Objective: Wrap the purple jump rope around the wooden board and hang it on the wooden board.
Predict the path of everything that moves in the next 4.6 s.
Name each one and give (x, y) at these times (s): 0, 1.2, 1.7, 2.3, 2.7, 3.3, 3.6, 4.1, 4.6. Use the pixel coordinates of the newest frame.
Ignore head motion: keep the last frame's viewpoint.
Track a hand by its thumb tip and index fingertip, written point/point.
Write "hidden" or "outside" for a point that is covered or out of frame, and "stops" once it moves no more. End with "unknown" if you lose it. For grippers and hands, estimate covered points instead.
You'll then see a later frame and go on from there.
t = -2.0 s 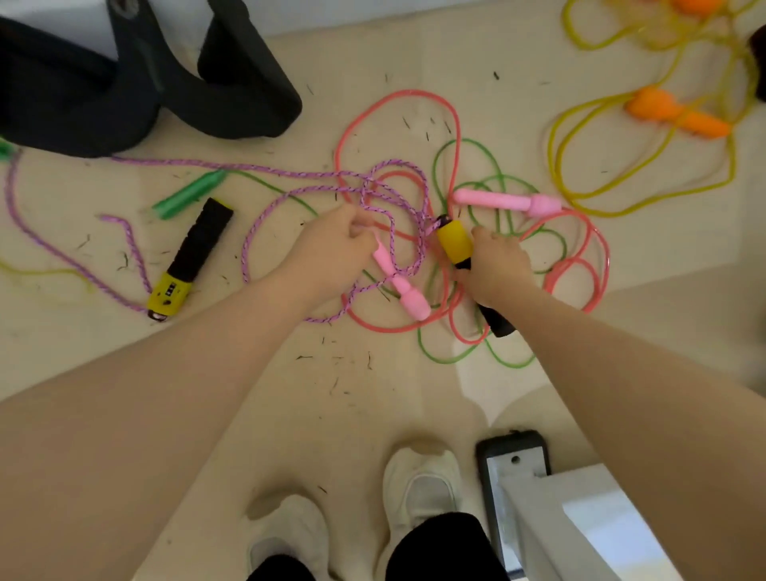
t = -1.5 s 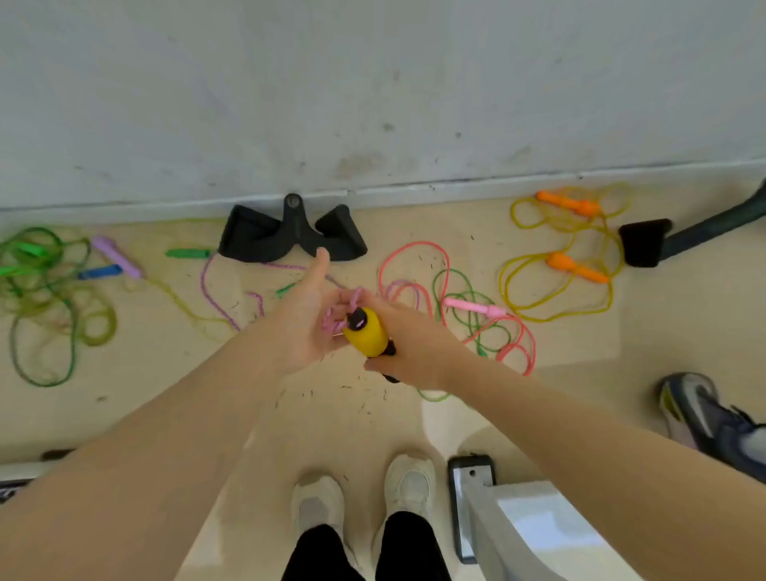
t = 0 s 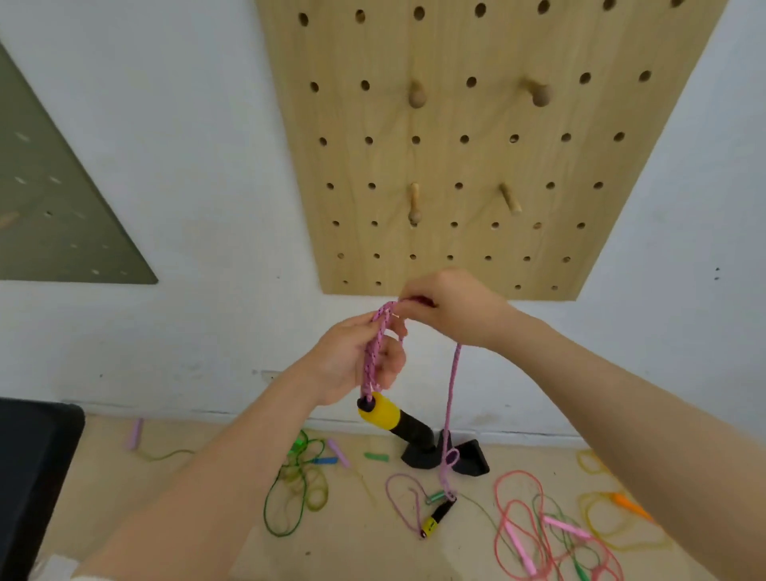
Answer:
purple jump rope with yellow-black handles: (376, 353) (450, 345) (490, 380) (438, 357) (346, 320) (382, 376) (410, 338) (429, 315) (427, 325)
left hand: (388, 319)/(406, 337) (465, 295)/(487, 322) (494, 291)/(481, 327) (433, 273)/(482, 265) (315, 263)/(325, 242) (378, 292)/(365, 329) (379, 262)/(378, 304) (406, 232)/(428, 243) (417, 283)/(420, 292)
right hand: (392, 306)/(409, 319) (475, 360)/(473, 369) (498, 310)/(490, 323) (448, 278)/(462, 303) (435, 354)/(436, 374) (367, 316)/(354, 299) (418, 276)/(442, 297) (485, 288)/(487, 311) (499, 373)/(508, 382)

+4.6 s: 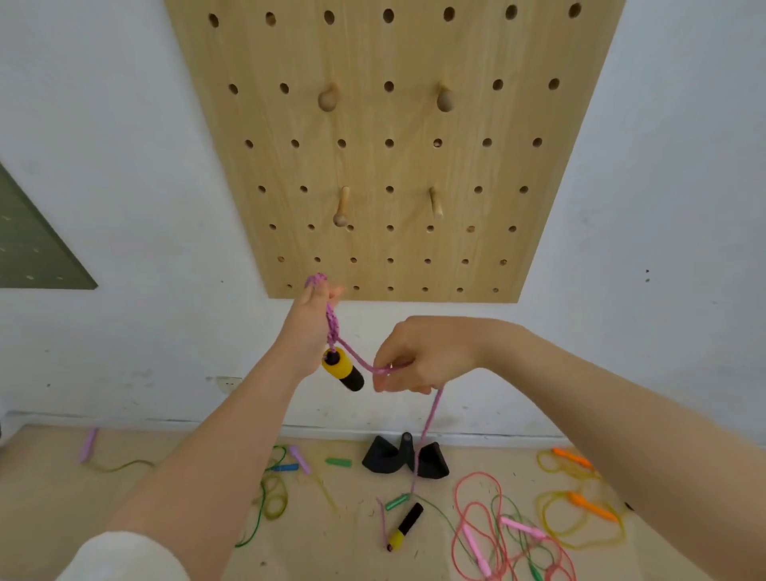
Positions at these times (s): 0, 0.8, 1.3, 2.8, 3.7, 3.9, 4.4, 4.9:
purple jump rope with yellow-black handles: (333, 329) (388, 359) (342, 352) (241, 350) (337, 347) (362, 361) (321, 344) (281, 334)
left hand: (321, 287)/(333, 296) (349, 275)/(348, 321) (281, 266)/(302, 303) (196, 274)/(193, 292) (322, 300)/(343, 314) (339, 293)/(353, 319) (268, 254)/(301, 273) (280, 286)/(301, 275)
right hand: (379, 377)/(394, 385) (376, 332)/(382, 328) (349, 306)/(371, 316) (304, 329)/(307, 350) (326, 297)/(352, 279) (341, 292)/(342, 278) (351, 302)/(347, 324) (303, 386)/(332, 384)

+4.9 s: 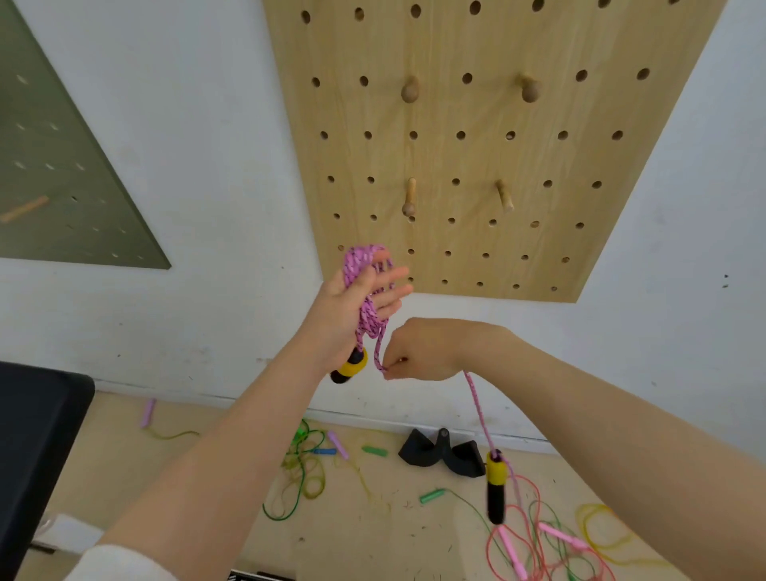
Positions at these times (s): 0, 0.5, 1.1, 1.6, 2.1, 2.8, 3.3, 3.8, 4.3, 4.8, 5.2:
purple jump rope with yellow-black handles: (369, 311) (378, 339) (317, 311) (414, 344) (446, 340) (456, 331) (447, 342) (383, 340) (363, 318) (354, 318) (352, 317)
left hand: (371, 266)/(390, 257) (382, 282)/(393, 306) (270, 244)/(296, 261) (425, 292)/(440, 313) (426, 267)/(437, 312) (458, 309)/(458, 308) (435, 267)/(439, 288) (384, 317)/(377, 337) (341, 288)/(357, 300) (346, 284)/(359, 283) (348, 265)/(367, 271)
right hand: (384, 363)/(416, 362) (374, 299)/(390, 276) (424, 325)/(414, 338) (422, 355)/(410, 363) (440, 305)/(438, 283) (480, 306)/(481, 309) (461, 361)/(452, 358) (464, 279)/(467, 283) (433, 281)/(434, 283) (381, 278)/(391, 277) (356, 279)/(383, 246)

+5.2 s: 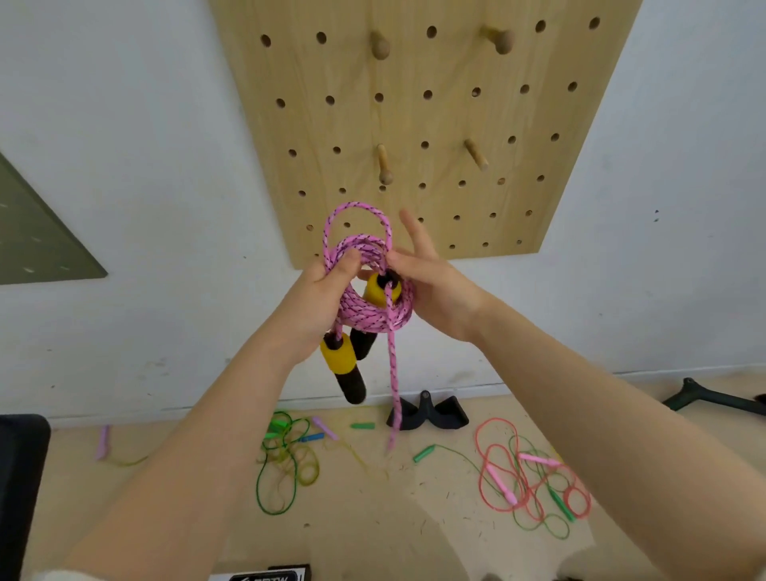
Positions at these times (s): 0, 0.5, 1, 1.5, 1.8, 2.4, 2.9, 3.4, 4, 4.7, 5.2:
purple jump rope with yellow-black handles: (369, 294) (375, 306) (393, 269) (440, 220) (470, 215) (508, 211) (526, 118) (495, 51) (482, 53) (491, 87) (490, 78)
left hand: (363, 239)/(373, 244) (367, 274)/(377, 304) (377, 232)/(403, 243) (424, 197)/(444, 207) (455, 190)/(460, 202) (496, 194)/(502, 196) (495, 63)/(509, 82) (485, 9)/(488, 17) (470, 13)/(459, 15) (473, 157)/(457, 124) (468, 74)/(477, 66)
right hand: (374, 253)/(385, 216) (411, 250)/(374, 322) (416, 277)/(403, 289) (447, 227)/(436, 230) (480, 234)/(468, 216) (515, 200)/(507, 200) (520, 87)/(515, 79) (507, 25)/(510, 12) (504, 28)/outside (525, 150)/(518, 126) (516, 46)/(505, 64)

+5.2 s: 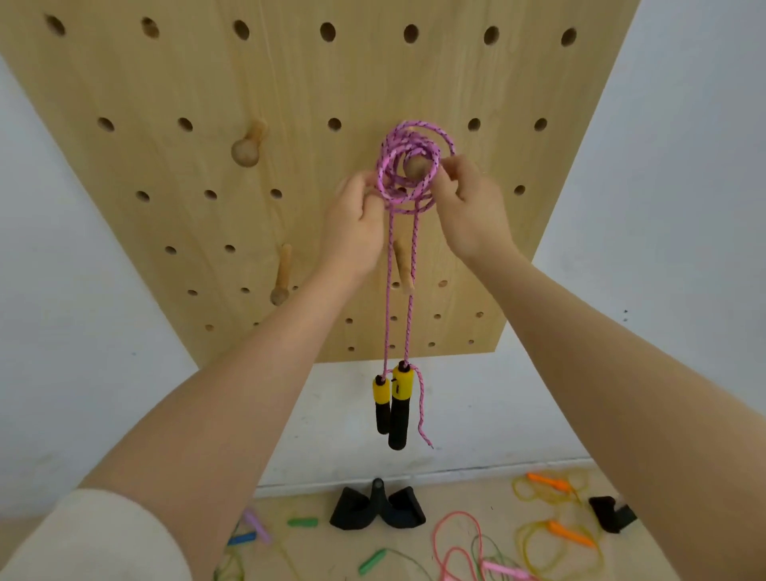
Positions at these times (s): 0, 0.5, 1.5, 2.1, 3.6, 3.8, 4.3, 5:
purple jump rope with yellow-black handles: (407, 189) (403, 188) (429, 444) (351, 418) (513, 534) (514, 525) outside outside
left hand: (374, 186)/(388, 175) (385, 167)/(406, 177) (316, 290)/(327, 328) (214, 483)/(250, 463) (477, 540)/outside outside (441, 568)/(443, 498) outside
right hand: (432, 160)/(423, 176) (395, 168)/(421, 161) (474, 422)/(424, 379) (435, 401)/(443, 437) outside/(480, 553) (537, 516)/(549, 562) outside outside

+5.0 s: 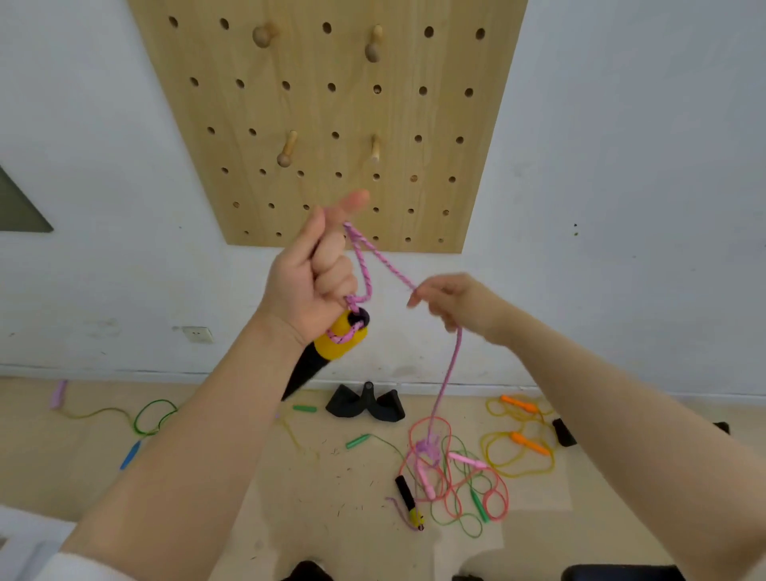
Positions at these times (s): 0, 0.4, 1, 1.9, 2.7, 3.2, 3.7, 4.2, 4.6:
purple jump rope with yellow-black handles: (363, 287) (325, 314) (247, 290) (218, 258) (215, 242) (260, 264) (282, 253) (267, 266) (272, 263)
left hand: (331, 212)/(372, 205) (333, 277)/(354, 303) (252, 251)/(269, 267) (198, 202)/(192, 203) (180, 180)/(176, 178) (273, 269)/(264, 265) (221, 241)/(231, 249) (223, 239)/(213, 256) (236, 273)/(203, 275)
right hand: (419, 291)/(410, 307) (334, 272)/(339, 275) (247, 286)/(258, 294) (263, 288)/(269, 302) (266, 281)/(264, 299) (259, 271)/(276, 281) (330, 258)/(335, 269) (370, 235)/(368, 232) (399, 230)/(394, 232)

